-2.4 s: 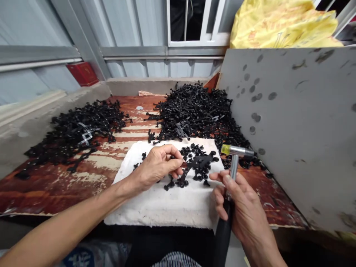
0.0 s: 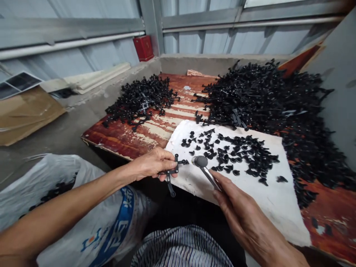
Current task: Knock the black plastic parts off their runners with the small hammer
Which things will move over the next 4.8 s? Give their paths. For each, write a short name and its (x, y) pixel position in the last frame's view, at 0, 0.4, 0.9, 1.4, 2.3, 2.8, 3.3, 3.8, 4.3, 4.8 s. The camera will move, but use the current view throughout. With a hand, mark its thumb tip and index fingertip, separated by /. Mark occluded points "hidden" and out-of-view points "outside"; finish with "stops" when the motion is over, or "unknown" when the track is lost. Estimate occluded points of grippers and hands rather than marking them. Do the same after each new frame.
small hammer with yellow tip: (212, 181) (201, 171) (220, 173) (225, 181) (226, 182) (221, 177) (212, 168) (203, 160) (205, 152) (219, 162)
black plastic lattice runner: (171, 172) (166, 171) (177, 168) (178, 168) (178, 168) (181, 170) stops
left hand: (182, 168)/(175, 171) (176, 166)/(170, 171) (184, 160)/(180, 167) (185, 160)/(181, 166) (186, 160)/(181, 167) (187, 161)/(184, 168) (185, 161)/(183, 170) (185, 162)/(183, 171) (185, 162)/(181, 170) (187, 165)/(182, 172)
right hand: (214, 191)/(204, 169) (211, 183)/(196, 163) (217, 178)/(210, 166) (222, 186)/(216, 176) (223, 186)/(214, 173) (221, 184)/(214, 163) unknown

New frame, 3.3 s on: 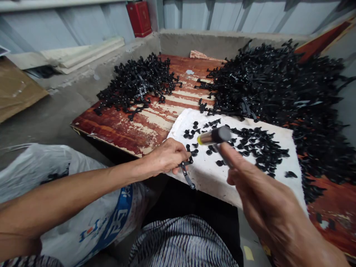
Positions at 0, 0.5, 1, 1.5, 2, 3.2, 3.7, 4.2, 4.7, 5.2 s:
small hammer with yellow tip: (220, 164) (210, 154) (211, 145) (227, 156) (233, 156) (239, 151) (219, 149) (217, 147) (235, 164) (236, 174)
black plastic lattice runner: (185, 165) (184, 165) (181, 165) (184, 167) (189, 158) (187, 156) (186, 155) (186, 154) (210, 170) (211, 170)
left hand: (188, 155)/(186, 164) (188, 155)/(186, 165) (188, 156)/(185, 165) (191, 159)/(185, 167) (199, 154)/(190, 159) (200, 153)/(190, 156) (198, 153)/(188, 156) (197, 152)/(189, 155) (213, 167)/(204, 165) (210, 158)/(205, 165)

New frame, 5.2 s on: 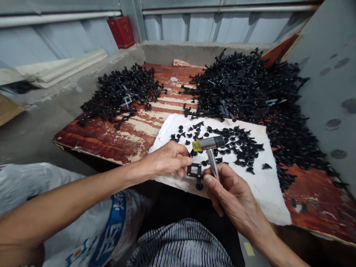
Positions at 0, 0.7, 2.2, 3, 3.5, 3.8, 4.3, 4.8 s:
small hammer with yellow tip: (215, 173) (242, 173) (223, 153) (222, 159) (221, 163) (244, 173) (232, 179) (221, 183)
black plastic lattice runner: (194, 171) (190, 168) (186, 167) (186, 169) (197, 179) (209, 168) (200, 176) (186, 176)
left hand: (194, 160)/(190, 167) (194, 155)/(189, 160) (190, 156)/(186, 163) (190, 157)/(186, 165) (205, 167)/(199, 176) (196, 155)/(187, 166) (205, 167)/(200, 174) (194, 169)/(188, 175)
right hand: (203, 171)/(206, 177) (232, 168)/(228, 172) (226, 171)/(216, 141) unknown

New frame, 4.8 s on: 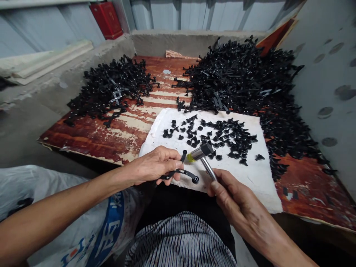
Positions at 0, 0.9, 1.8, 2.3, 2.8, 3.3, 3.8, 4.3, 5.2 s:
small hammer with yellow tip: (213, 177) (228, 176) (227, 172) (229, 164) (223, 166) (210, 162) (244, 163) (244, 165) (245, 171)
black plastic lattice runner: (178, 171) (179, 174) (181, 173) (182, 174) (181, 172) (181, 172) (110, 82) hidden hidden
black plastic lattice runner: hidden hidden hidden hidden hidden hidden (184, 101) (185, 95) (222, 168)
left hand: (186, 164)/(180, 171) (192, 169)/(183, 175) (188, 168)/(179, 176) (189, 169)/(178, 178) (186, 167)/(176, 177) (185, 166)/(175, 177) (117, 71)/(110, 69) (183, 100)/(181, 96) (202, 181)/(215, 183)
right hand: (212, 181)/(210, 187) (224, 177)/(215, 175) (227, 180)/(218, 152) (232, 183)/(224, 145) (228, 187)/(220, 151) (223, 180)/(206, 155) (241, 163)/(233, 151) unknown

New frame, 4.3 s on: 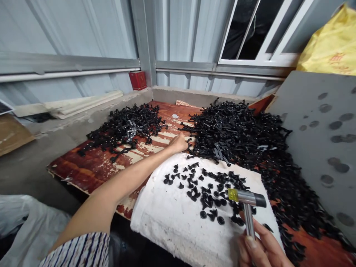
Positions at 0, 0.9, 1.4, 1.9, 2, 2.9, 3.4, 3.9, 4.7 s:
small hammer with yellow tip: (249, 243) (249, 256) outside (229, 245) (227, 243) (228, 240) (229, 240) (226, 239) (192, 196)
black plastic lattice runner: (190, 145) (223, 246) (201, 238) (158, 193) (158, 191) (162, 197) (162, 196) (162, 199) (163, 202)
left hand: (187, 146)/(186, 141) (201, 257)/(216, 265) (212, 221)/(202, 228) (165, 179)/(161, 187) (165, 179)/(162, 186) (167, 182)/(164, 192) (167, 182)/(165, 192) (167, 184)/(164, 192) (168, 186)/(165, 193)

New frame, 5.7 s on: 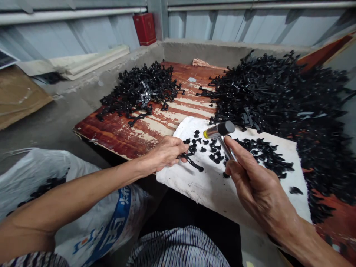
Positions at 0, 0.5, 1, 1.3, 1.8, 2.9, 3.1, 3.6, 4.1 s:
small hammer with yellow tip: (229, 154) (229, 158) (228, 158) (225, 155) (214, 148) (220, 158) (211, 160) (221, 167) (221, 167)
black plastic lattice runner: (187, 157) (189, 159) (189, 159) (189, 159) (189, 159) (196, 162) (186, 161) (175, 145) (175, 145)
left hand: (188, 146)/(186, 154) (188, 148)/(187, 156) (188, 148)/(186, 156) (187, 148)/(185, 155) (188, 149)/(185, 157) (194, 156)/(186, 159) (191, 155)/(187, 153) (179, 143)/(177, 143) (177, 144)/(177, 143)
right hand: (231, 166)/(223, 135) (232, 169)/(223, 139) (230, 169)/(223, 140) (229, 169)/(222, 138) (227, 167)/(213, 138) (205, 154)/(210, 162) (199, 155)/(203, 163) (212, 162)/(213, 170) (211, 164)/(211, 169)

